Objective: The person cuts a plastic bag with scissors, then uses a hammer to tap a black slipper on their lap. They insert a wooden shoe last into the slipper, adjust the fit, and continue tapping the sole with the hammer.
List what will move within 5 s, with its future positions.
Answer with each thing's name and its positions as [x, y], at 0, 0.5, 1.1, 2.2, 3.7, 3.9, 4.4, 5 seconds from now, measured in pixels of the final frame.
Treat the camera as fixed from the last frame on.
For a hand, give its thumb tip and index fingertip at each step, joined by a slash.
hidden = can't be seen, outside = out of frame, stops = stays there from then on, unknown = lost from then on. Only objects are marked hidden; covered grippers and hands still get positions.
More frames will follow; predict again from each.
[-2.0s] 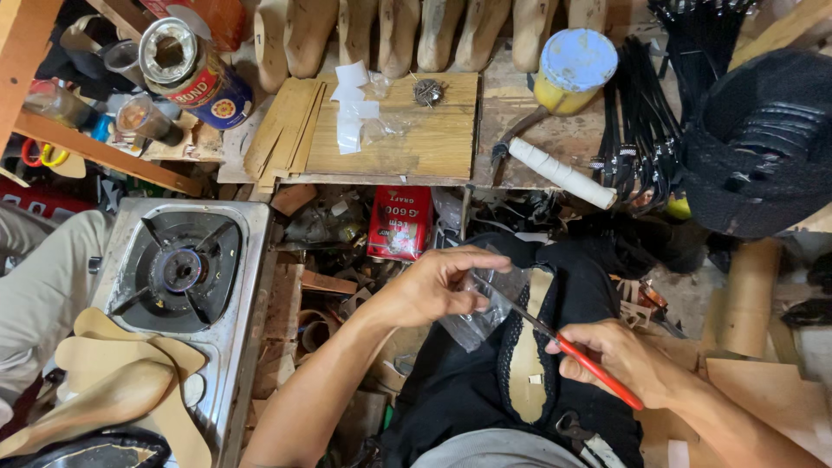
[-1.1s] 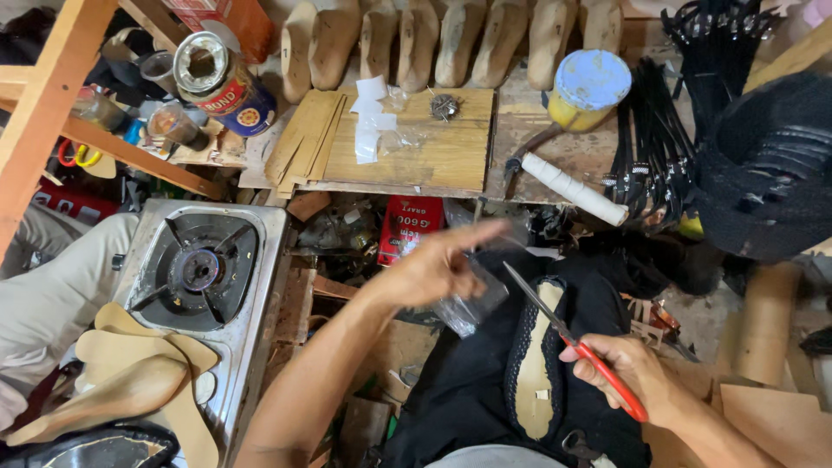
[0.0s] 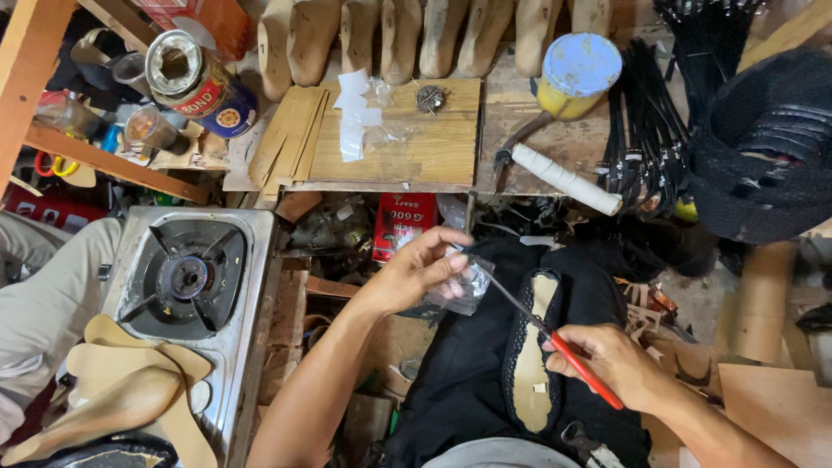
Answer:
red-handled scissors: [551, 337] [568, 337] [561, 345] [563, 356] [559, 350] [546, 339] [557, 340] [563, 353]
clear plastic bag: [462, 285] [470, 286] [475, 286] [481, 308] [393, 189] [443, 253] [478, 305] [475, 299]
left hand: [463, 267]/[469, 244] [452, 287]/[466, 265] [464, 290]/[461, 261] [468, 310]/[494, 276] [389, 174]/[386, 171] [442, 248]/[439, 229] [462, 297]/[461, 275] [467, 301]/[485, 272]
right hand: [553, 364]/[542, 348] [573, 364]/[563, 350] [562, 373]/[557, 356] [565, 381]/[569, 381] [555, 377]/[556, 368] [546, 369]/[540, 351] [554, 365]/[556, 364] [560, 379]/[561, 370]

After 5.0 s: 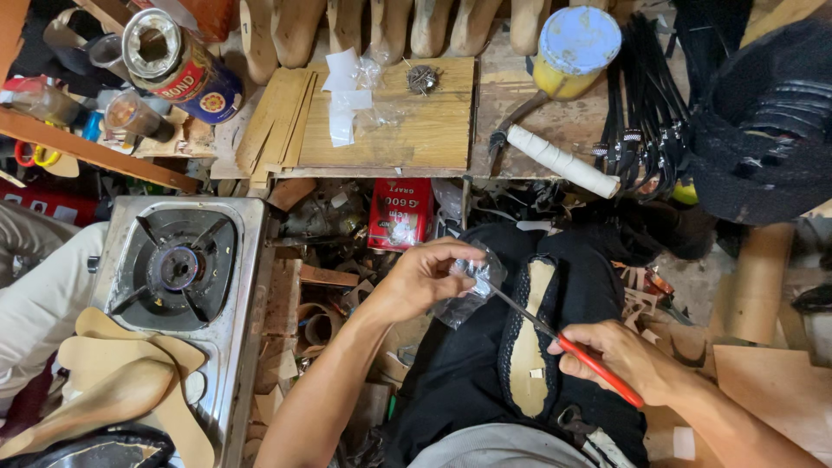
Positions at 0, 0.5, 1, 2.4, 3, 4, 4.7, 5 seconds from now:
red-handled scissors: [559, 338] [559, 342] [555, 339] [554, 291] [576, 287] [576, 351] [567, 352] [569, 354]
clear plastic bag: [469, 286] [469, 293] [482, 307] [507, 331] [502, 315] [497, 294] [499, 308] [500, 318]
left hand: [461, 288]/[480, 258] [470, 291]/[486, 260] [484, 303]/[501, 268] [510, 314]/[516, 293] [493, 321]/[509, 307] [485, 306]/[506, 279] [496, 317]/[521, 281] [493, 319]/[522, 284]
right hand: [556, 365]/[557, 355] [557, 364]/[557, 364] [553, 360]/[556, 365] [532, 343]/[539, 311] [552, 332]/[558, 308] [585, 383]/[572, 361] [571, 384]/[562, 365] [573, 384]/[568, 371]

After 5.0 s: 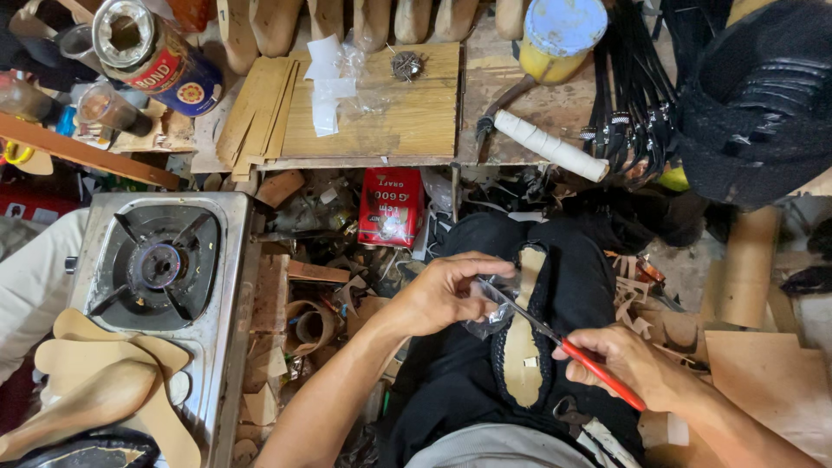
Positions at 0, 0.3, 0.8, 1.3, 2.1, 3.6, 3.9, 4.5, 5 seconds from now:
red-handled scissors: [562, 342] [563, 346] [571, 335] [569, 338] [556, 339] [556, 350] [559, 352] [562, 299] [520, 121]
clear plastic bag: [491, 307] [489, 307] [450, 250] [359, 113] [464, 264] [496, 312] [494, 306] [350, 90] hidden
left hand: [484, 308]/[513, 271] [486, 314]/[515, 268] [450, 259]/[465, 185] [356, 126]/[345, 99] [453, 277]/[470, 244] [471, 323]/[513, 286] [477, 320]/[513, 281] [350, 95]/[348, 82] [498, 217]/[492, 206]
right hand: [566, 371]/[562, 359] [571, 373]/[559, 363] [582, 355]/[567, 350] [572, 362]/[564, 354] [556, 368]/[551, 352] [560, 380]/[559, 366] [563, 379]/[556, 367] [552, 328]/[573, 324] [525, 147]/[544, 127]

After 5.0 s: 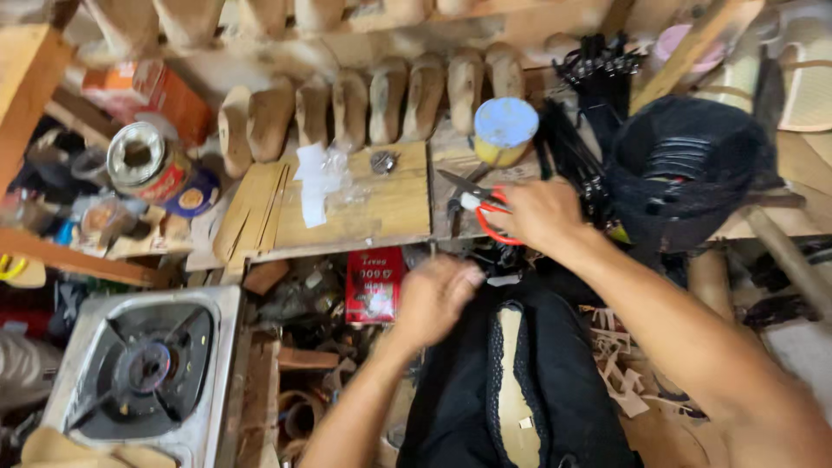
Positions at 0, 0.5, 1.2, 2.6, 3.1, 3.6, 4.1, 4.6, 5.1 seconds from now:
black slipper with tan sole: [515, 387] [507, 402] [518, 401] [505, 374] [511, 392] [529, 407] [521, 409] [520, 406] [516, 404]
white-handled metal pincers: hidden hidden outside [653, 389] [573, 423] [579, 398] [565, 410] [539, 388] [597, 430]
left hand: [476, 281]/[470, 273] [498, 336]/[502, 313] [493, 327]/[499, 310] [459, 297]/[484, 310] [479, 319]/[499, 331] [504, 335]/[522, 343] [506, 362]/[516, 350] [501, 343]/[512, 340] [488, 341]/[504, 337]
right hand: [491, 220]/[504, 202] [558, 389]/[563, 378] [686, 449]/[671, 411] [630, 406]/[651, 351] [560, 446]/[530, 396] [570, 413]/[561, 391] [555, 419]/[560, 415] [535, 397]/[554, 398] [557, 402]/[552, 406]

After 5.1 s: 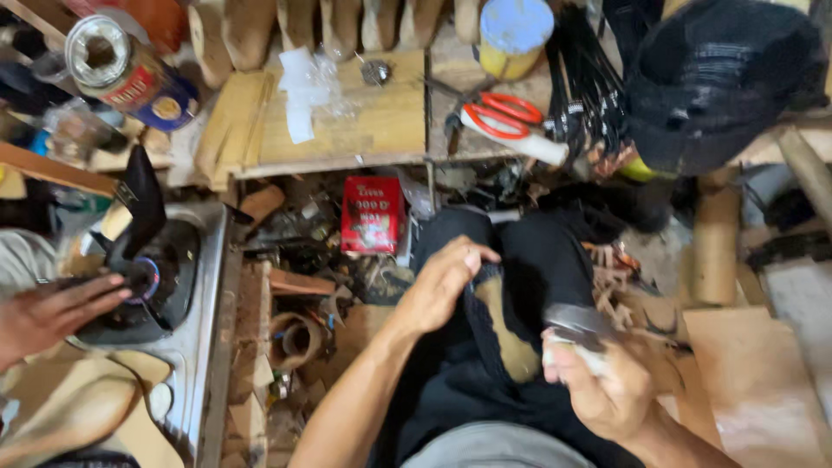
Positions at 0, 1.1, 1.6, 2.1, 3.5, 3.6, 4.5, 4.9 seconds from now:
black slipper with tan sole: [502, 325] [457, 231] [464, 237] [454, 239] [443, 240] [447, 244] [460, 260] [481, 292]
white-handled metal pincers: [578, 346] [484, 262] [489, 259] [485, 259] [482, 266] [484, 264] [471, 284] [506, 326]
left hand: [476, 262]/[494, 260] [456, 240]/[446, 191] [462, 247]/[446, 197] [438, 227]/[440, 201] [452, 246]/[437, 206] [452, 269]/[430, 204] [442, 279]/[422, 218] [471, 313]/[461, 263]
right hand: [541, 320]/[536, 324] [492, 273]/[480, 227] [508, 275]/[486, 227] [489, 272]/[482, 245] [475, 271]/[486, 272] [480, 274]/[489, 274] [471, 291]/[472, 299] [512, 335]/[498, 310]

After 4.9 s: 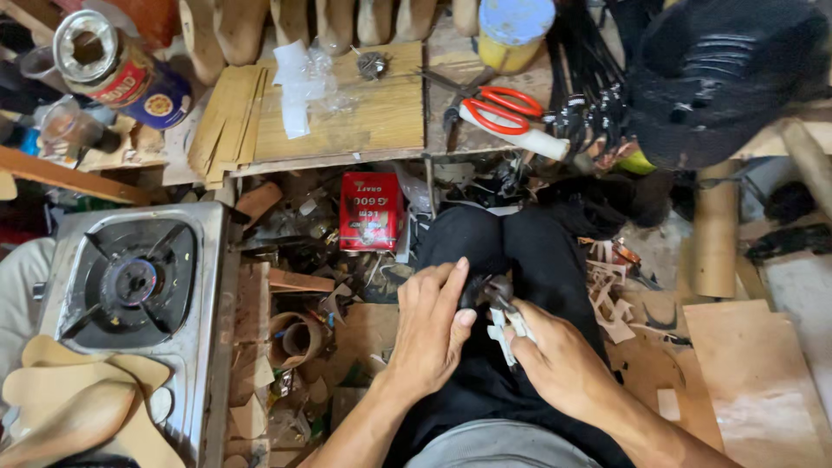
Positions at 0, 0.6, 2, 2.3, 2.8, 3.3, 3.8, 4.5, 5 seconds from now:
red-handled scissors: [478, 99] [478, 99] [473, 95] [475, 75] [510, 1] stops
black slipper with tan sole: [484, 291] [483, 303] [500, 252] [510, 255] [507, 248] [505, 248] [506, 258] stops
white-handled metal pincers: [508, 325] [493, 351] [524, 327] stops
hammer with white-wrapped handle: [501, 127] [501, 127] [501, 127] [501, 127] [501, 127] [505, 143] [539, 285] [550, 301] [545, 311]
left hand: [474, 312]/[463, 262] [454, 304]/[451, 270] [414, 243]/[428, 229] [434, 243]/[447, 231] [448, 253]/[449, 226] [463, 280]/[457, 233] [460, 291]/[463, 237] [461, 291]/[462, 244] [461, 292]/[456, 236]
right hand: [514, 334]/[500, 309] [489, 350]/[483, 322] [472, 128]/[486, 95] [468, 104]/[477, 59] [501, 87]/[512, 51] [501, 146]/[502, 114] [525, 300]/[534, 269] [532, 306]/[535, 291] [512, 309]/[510, 289]

